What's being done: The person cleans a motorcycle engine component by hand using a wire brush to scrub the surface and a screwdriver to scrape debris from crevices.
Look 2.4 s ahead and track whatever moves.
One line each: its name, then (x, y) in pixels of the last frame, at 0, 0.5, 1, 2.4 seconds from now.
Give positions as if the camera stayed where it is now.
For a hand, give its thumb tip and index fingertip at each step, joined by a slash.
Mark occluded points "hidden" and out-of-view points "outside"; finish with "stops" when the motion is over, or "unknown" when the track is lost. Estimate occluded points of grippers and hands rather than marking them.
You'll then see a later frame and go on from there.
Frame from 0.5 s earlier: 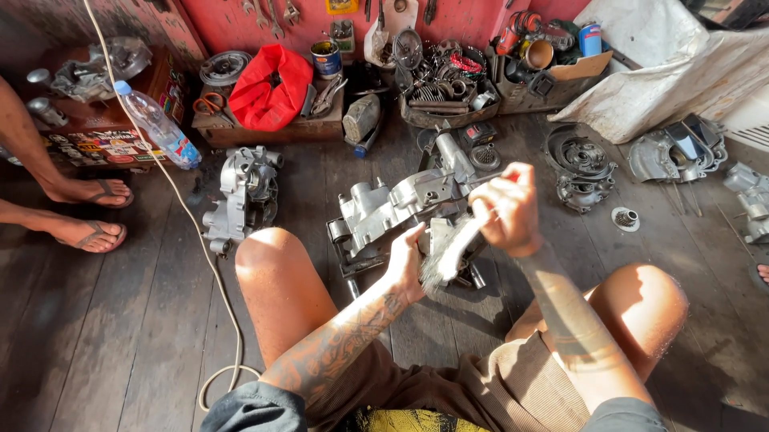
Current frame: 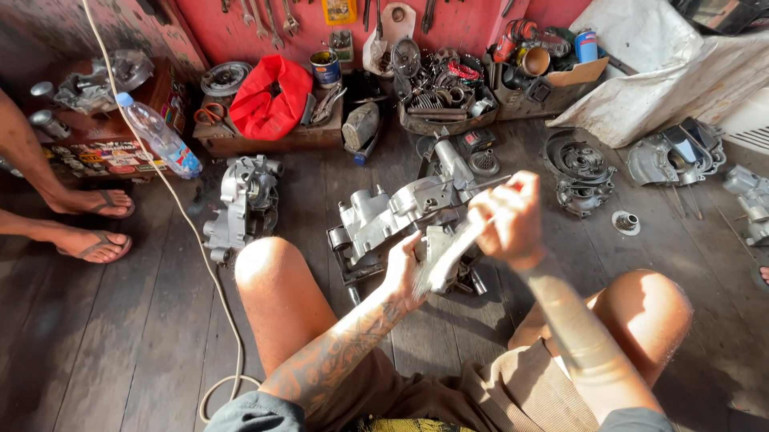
white-handled wire brush: (448, 256) (433, 284) (437, 278) (451, 250)
red-handled screwdriver: (505, 181) (485, 188) (491, 183) (544, 177)
small grey metal engine part: (437, 245) (433, 244) (434, 243) (426, 258)
left hand: (417, 230)/(435, 243) (407, 238)/(420, 231) (418, 224)/(430, 232) (417, 233)/(427, 238)
right hand: (472, 211)/(475, 214) (453, 229)/(457, 228) (460, 223)/(462, 224) (472, 208)/(472, 207)

